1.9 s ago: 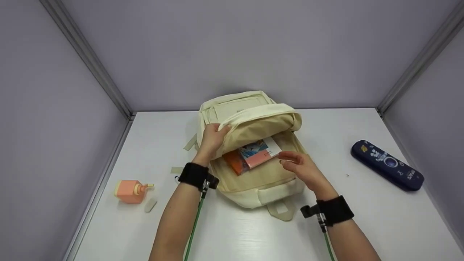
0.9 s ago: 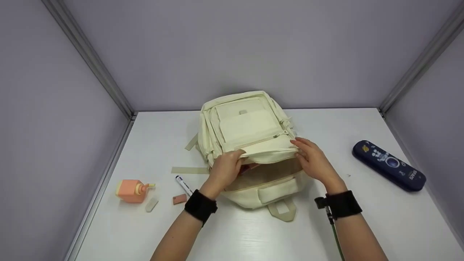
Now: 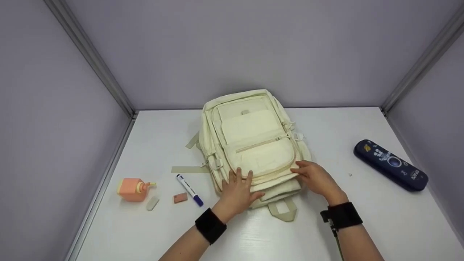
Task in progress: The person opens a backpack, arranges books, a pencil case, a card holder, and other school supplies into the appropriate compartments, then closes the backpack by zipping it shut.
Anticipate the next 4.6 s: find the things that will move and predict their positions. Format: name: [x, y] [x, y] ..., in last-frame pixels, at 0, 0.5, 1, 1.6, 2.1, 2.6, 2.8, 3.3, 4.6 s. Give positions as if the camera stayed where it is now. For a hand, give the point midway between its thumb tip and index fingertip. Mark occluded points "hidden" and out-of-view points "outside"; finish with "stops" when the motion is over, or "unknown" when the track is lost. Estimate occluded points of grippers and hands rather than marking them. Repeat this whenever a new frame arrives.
left hand: [258, 180] [250, 176] [248, 176] [223, 155] [212, 149] [213, 149] [211, 150] [211, 152] [207, 188]
right hand: [294, 172] [287, 187] [280, 183] [267, 177] stops

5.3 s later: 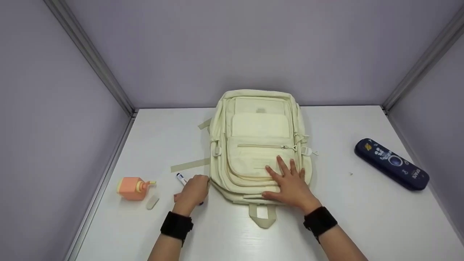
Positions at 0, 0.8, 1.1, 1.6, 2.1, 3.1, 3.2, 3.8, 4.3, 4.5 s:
left hand: [209, 185] [225, 196] [232, 199] [240, 195] [239, 191] [236, 181] [236, 180] [236, 174] stops

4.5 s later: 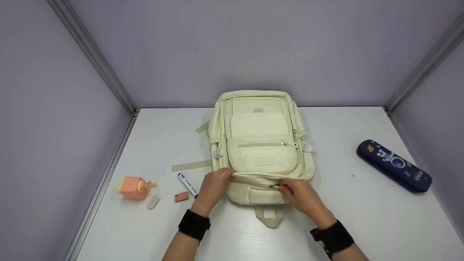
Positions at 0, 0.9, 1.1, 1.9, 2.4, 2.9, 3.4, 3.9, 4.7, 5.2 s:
left hand: [235, 173] [228, 172] [234, 175] [269, 182] [271, 184] [271, 187] [270, 189] [269, 190] [269, 188] [253, 174]
right hand: [280, 187] [311, 183] [310, 185] [311, 183] [315, 174] [313, 164] [312, 155] [314, 152] [313, 152] [304, 152]

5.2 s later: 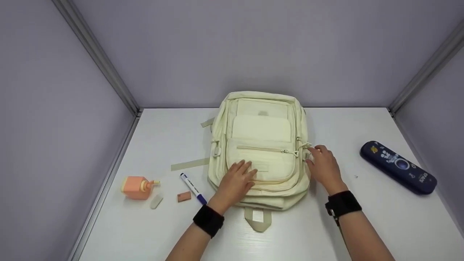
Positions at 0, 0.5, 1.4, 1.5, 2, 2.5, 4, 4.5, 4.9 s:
left hand: [256, 175] [254, 170] [253, 169] [253, 170] [252, 170] [257, 169] [253, 156] stops
right hand: [307, 153] [307, 147] [304, 142] [305, 142] [306, 142] [305, 142] [310, 167] [304, 179] [285, 183]

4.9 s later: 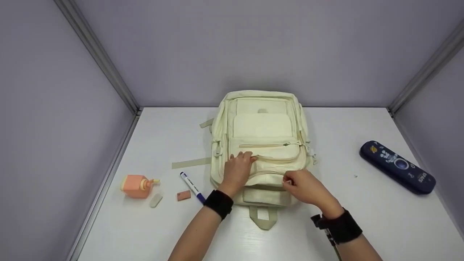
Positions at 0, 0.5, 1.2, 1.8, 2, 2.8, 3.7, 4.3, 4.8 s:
left hand: [254, 157] [256, 163] [270, 187] [269, 189] [268, 188] [231, 179] [217, 155] [217, 140] [217, 135]
right hand: [284, 183] [266, 185] [267, 192] [278, 174] [277, 176] [280, 171] [284, 151] [286, 140] [289, 140]

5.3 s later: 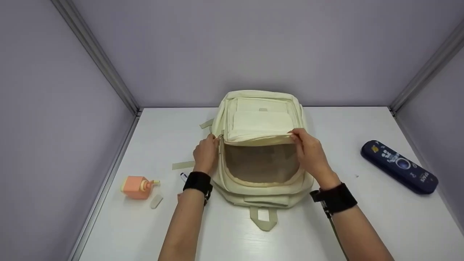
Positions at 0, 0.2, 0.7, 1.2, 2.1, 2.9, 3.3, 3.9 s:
orange hand-crank pencil sharpener: [136, 188] [136, 188] [136, 188] [136, 188] [138, 187] [146, 166] [176, 155] [222, 160]
left hand: [219, 139] [218, 138] [183, 147] [141, 163] [145, 168] [147, 158] [173, 148] [215, 155]
right hand: [291, 135] [291, 131] [290, 122] stops

